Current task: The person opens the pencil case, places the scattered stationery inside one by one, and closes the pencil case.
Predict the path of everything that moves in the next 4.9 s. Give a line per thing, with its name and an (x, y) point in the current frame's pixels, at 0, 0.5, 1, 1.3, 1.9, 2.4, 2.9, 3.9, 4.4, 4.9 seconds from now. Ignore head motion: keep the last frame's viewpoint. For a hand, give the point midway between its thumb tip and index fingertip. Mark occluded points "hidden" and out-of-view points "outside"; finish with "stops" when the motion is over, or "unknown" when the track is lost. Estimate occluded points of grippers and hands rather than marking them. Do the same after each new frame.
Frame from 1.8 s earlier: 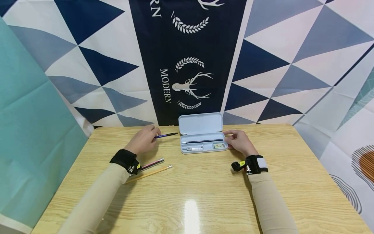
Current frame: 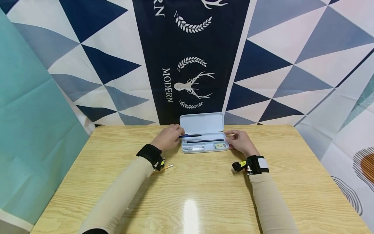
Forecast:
blue pen with black grip: (187, 136) (195, 136) (198, 136) (200, 133) (204, 136) (203, 137) (202, 139) stops
left hand: (187, 137) (194, 137) (197, 137) (199, 135) (203, 137) (202, 137) (201, 138) (202, 134) (201, 134) (196, 136)

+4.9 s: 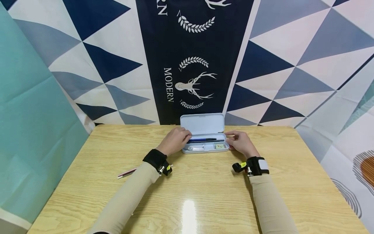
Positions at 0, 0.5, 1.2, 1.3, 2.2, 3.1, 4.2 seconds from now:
red striped pencil: (130, 172) (130, 172) (130, 172) (130, 172) (130, 172) (130, 172) (145, 166)
left hand: (197, 137) (191, 140) (179, 147) (177, 148) (164, 160) (142, 169) (138, 172)

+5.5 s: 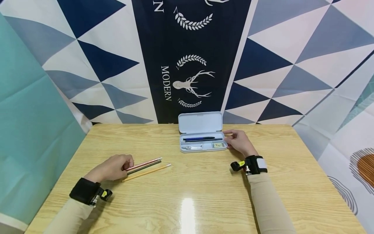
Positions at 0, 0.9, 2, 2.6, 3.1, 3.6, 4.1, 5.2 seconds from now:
red striped pencil: (140, 166) (142, 164) (142, 152) (142, 149) (147, 147) (158, 145) (165, 144) (180, 139)
left hand: (136, 171) (137, 170) (136, 156) (137, 152) (142, 149) (152, 146) (157, 144) (175, 139)

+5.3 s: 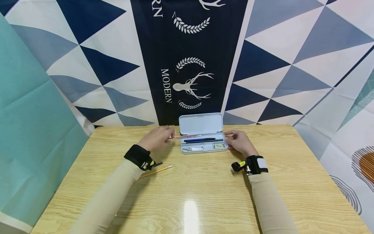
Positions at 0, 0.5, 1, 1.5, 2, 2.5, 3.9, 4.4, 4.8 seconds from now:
red striped pencil: (179, 138) (185, 138) (193, 138) (199, 137) (202, 138) (203, 140) stops
left hand: (176, 140) (182, 139) (189, 139) (194, 139) (198, 139) (200, 141) (201, 139) stops

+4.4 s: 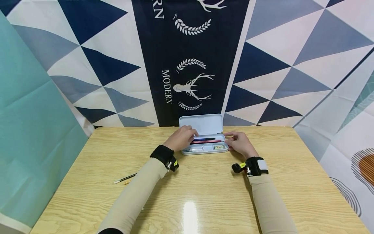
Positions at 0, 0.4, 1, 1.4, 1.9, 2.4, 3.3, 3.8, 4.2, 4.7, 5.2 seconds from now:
black pencil: (131, 176) (131, 176) (131, 176) (131, 176) (131, 176) (131, 176) (131, 176) (131, 176) (131, 176) (131, 176) (141, 173)
left hand: (202, 137) (201, 139) (202, 145) (202, 149) (199, 154) (193, 161) (180, 164) (169, 165) (161, 165) (152, 165) (144, 174)

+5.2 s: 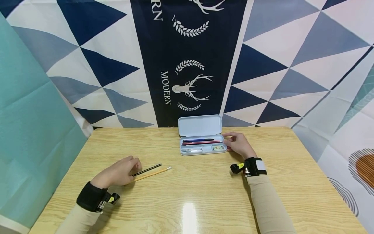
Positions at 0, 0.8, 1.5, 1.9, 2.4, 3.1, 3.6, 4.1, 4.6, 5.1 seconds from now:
black pencil: (138, 173) (138, 172) (139, 172) (139, 170) (140, 163) (141, 155) (141, 150) (144, 149) (150, 149) (154, 145)
left hand: (142, 175) (139, 176) (140, 175) (141, 173) (142, 167) (143, 159) (141, 154) (145, 152) (149, 151) (154, 148)

